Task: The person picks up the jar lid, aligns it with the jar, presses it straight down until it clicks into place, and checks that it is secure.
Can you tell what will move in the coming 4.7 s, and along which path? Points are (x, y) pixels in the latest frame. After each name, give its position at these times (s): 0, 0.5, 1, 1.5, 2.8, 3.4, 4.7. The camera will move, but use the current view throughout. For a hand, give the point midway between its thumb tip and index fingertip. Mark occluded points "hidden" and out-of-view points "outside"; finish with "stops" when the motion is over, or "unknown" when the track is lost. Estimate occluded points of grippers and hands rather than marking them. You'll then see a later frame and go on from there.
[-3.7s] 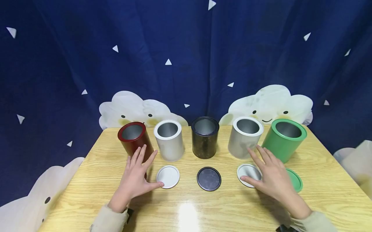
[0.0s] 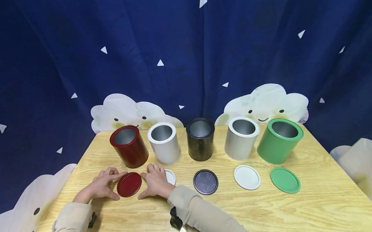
dark red jar lid: (129, 184) (130, 184) (132, 183) (131, 181) (128, 174) (128, 167) (122, 147)
left hand: (126, 185) (127, 185) (129, 184) (127, 182) (125, 174) (122, 169) (114, 150)
right hand: (141, 186) (140, 187) (140, 184) (138, 180) (138, 172) (137, 167) (131, 148)

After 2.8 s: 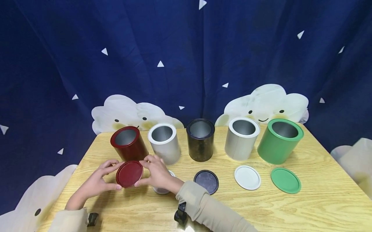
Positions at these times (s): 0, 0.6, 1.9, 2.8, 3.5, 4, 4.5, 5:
dark red jar lid: (129, 174) (128, 168) (122, 148) (122, 133) (122, 132) (124, 135) (124, 136) (125, 137)
left hand: (126, 175) (123, 169) (114, 150) (115, 135) (117, 134) (119, 136) stops
right hand: (139, 173) (137, 167) (131, 148) (129, 134) (131, 130) (132, 137) (132, 140) (134, 139)

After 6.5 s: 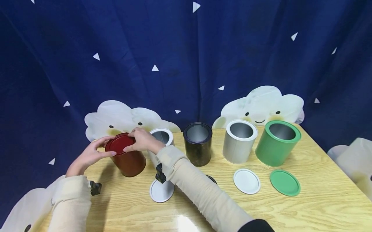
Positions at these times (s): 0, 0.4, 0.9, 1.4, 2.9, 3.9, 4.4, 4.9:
left hand: (117, 145) (115, 143) (113, 142) (113, 145) (130, 164) (151, 177) (156, 181) (158, 184)
right hand: (128, 142) (127, 141) (128, 138) (133, 140) (156, 158) (170, 173) (171, 180) (172, 184)

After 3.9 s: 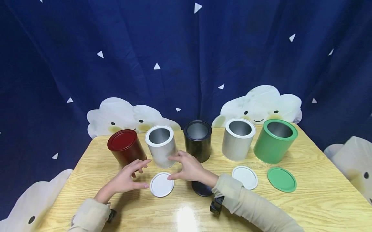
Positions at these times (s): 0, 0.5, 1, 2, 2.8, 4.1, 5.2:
white jar lid: (162, 184) (162, 184) (162, 184) (162, 184) (162, 183) (162, 180) (160, 174)
left hand: (152, 172) (157, 177) (158, 180) (159, 183) (159, 182) (158, 180) (155, 175)
right hand: (170, 168) (172, 175) (172, 180) (171, 183) (171, 182) (170, 179) (169, 174)

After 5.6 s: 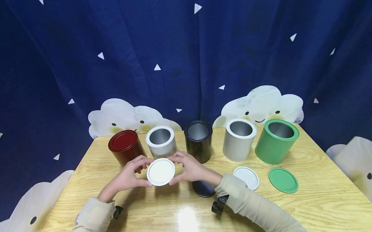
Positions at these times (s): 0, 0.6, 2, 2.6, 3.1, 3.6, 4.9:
white jar lid: (161, 171) (161, 164) (159, 147) (159, 137) (159, 133) (159, 134) (160, 136)
left hand: (155, 173) (155, 166) (153, 149) (154, 139) stops
right hand: (170, 171) (170, 165) (168, 148) (167, 137) (167, 133) stops

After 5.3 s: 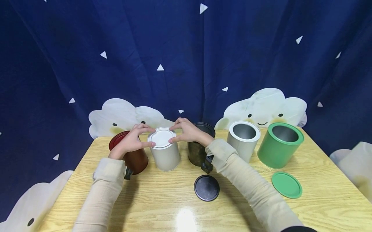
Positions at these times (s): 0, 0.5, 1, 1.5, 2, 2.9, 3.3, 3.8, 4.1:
left hand: (157, 138) (157, 138) (159, 138) (157, 139) (157, 137) (160, 143) (164, 147) (171, 155) (178, 159)
right hand: (172, 136) (171, 135) (168, 137) (169, 137) (169, 136) (180, 140) (187, 144) (200, 148) (208, 150)

